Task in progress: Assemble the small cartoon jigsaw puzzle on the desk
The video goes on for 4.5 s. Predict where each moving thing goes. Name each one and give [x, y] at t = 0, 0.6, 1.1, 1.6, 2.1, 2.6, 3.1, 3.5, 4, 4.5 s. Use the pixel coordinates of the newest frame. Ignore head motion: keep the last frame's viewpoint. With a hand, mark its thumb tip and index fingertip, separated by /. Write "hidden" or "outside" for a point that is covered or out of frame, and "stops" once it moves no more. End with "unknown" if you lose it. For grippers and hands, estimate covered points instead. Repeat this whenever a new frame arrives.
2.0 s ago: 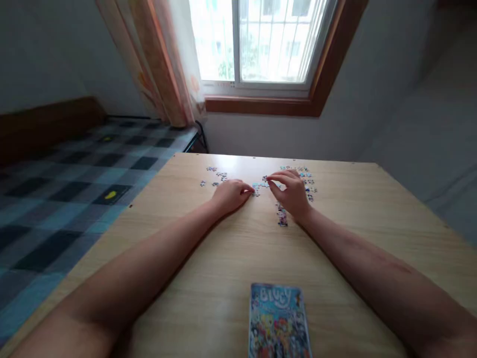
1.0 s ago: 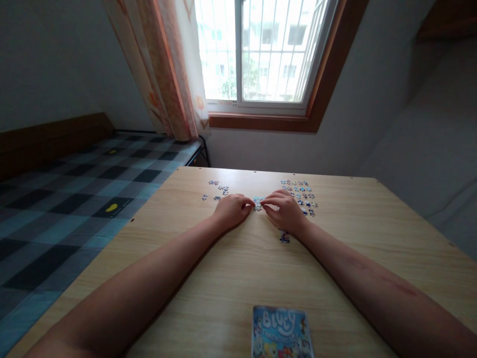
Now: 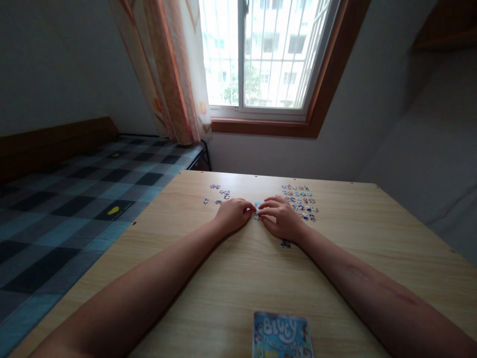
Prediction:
left hand: [250, 210]/[256, 212] [252, 210]/[257, 211] [253, 210]/[258, 211] [253, 210]/[258, 211] [251, 210]/[256, 211] [243, 207]/[244, 211] [240, 206]/[242, 212] [245, 206]/[244, 214] [250, 210]/[248, 215] [251, 213]/[249, 216]
right hand: [262, 217]/[257, 219] [268, 216]/[259, 219] [267, 215]/[259, 218] [268, 214]/[260, 219] [278, 203]/[269, 211] [288, 201]/[277, 204] [287, 200]/[277, 201] [285, 198]/[276, 202] [287, 198]/[278, 197] [290, 213]/[285, 195]

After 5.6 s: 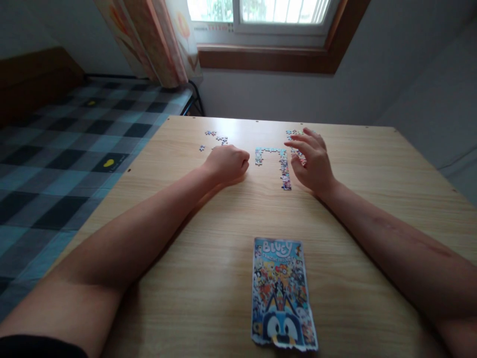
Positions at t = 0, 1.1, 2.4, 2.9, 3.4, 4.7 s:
small blue patterned puzzle piece: [219, 139] [219, 139] [219, 139] [213, 136] [208, 135] [208, 135]
left hand: [244, 162]/[240, 168] [179, 130]/[187, 130] [206, 137]/[210, 141] [208, 137]/[211, 141] [202, 134]/[207, 140] [181, 131]/[186, 127]
right hand: [295, 158]/[283, 146] [292, 158]/[279, 159] stops

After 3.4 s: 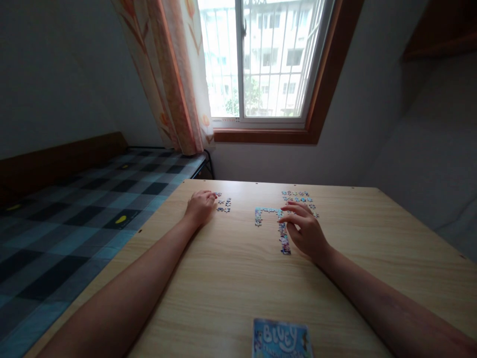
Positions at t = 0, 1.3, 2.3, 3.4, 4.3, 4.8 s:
small blue patterned puzzle piece: [221, 202] [221, 202] [221, 202] [244, 207] [257, 229] [256, 231]
left hand: [214, 196]/[217, 201] [197, 194]/[201, 190] [205, 199]/[207, 198] [242, 206]/[244, 204] [254, 226]/[259, 225] [252, 228]/[260, 229]

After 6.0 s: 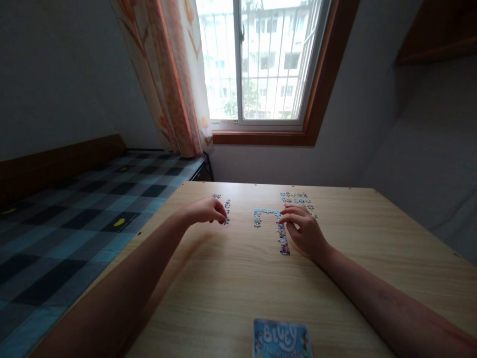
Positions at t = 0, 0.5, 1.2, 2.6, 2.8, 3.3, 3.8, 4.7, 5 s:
small blue patterned puzzle piece: [226, 222] [207, 222] hidden hidden hidden hidden hidden hidden hidden
left hand: [223, 222]/[225, 222] [208, 225]/[207, 224] [217, 212]/[221, 210] [217, 203]/[213, 208] [218, 206]/[214, 209] stops

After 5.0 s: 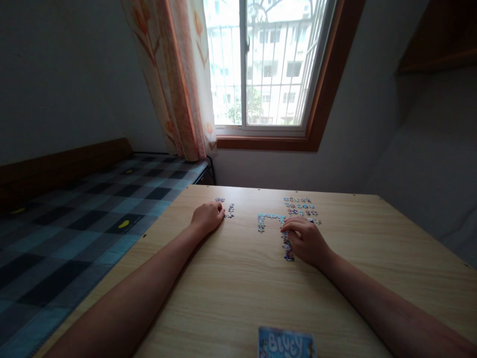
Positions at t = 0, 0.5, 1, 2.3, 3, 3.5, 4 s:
small purple and white puzzle piece: [231, 216] [231, 216] [231, 216] hidden hidden [253, 249] [256, 250]
left hand: [223, 210]/[221, 214] [222, 209]/[220, 213] [220, 205]/[219, 210] [234, 208]/[233, 205] [246, 227]/[248, 231] [245, 248]/[254, 252] [246, 244]/[258, 244]
right hand: [290, 230]/[282, 235] [290, 230]/[281, 235] [291, 229]/[281, 233] [299, 224]/[292, 229] [298, 228]/[291, 233] stops

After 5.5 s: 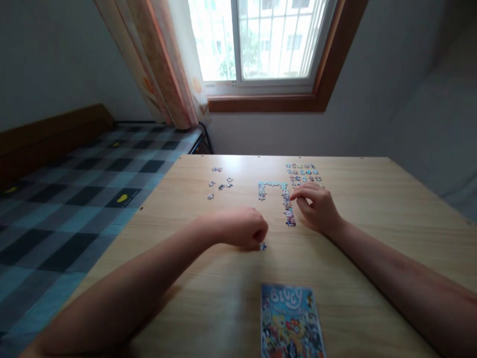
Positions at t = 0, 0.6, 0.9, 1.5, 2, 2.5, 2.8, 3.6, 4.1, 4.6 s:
small blue patterned puzzle piece: [212, 184] [212, 184] [212, 184] [212, 184] [212, 184] [209, 184] [207, 185] [195, 195] hidden hidden
left hand: [254, 245]/[255, 246] [214, 170]/[213, 174] [207, 173]/[206, 175] [202, 175]/[203, 176] [205, 176]/[207, 176] [207, 186]/[212, 185] [205, 186]/[208, 184] [199, 194]/[198, 193] [206, 199]/[209, 198] [207, 206]/[209, 204]

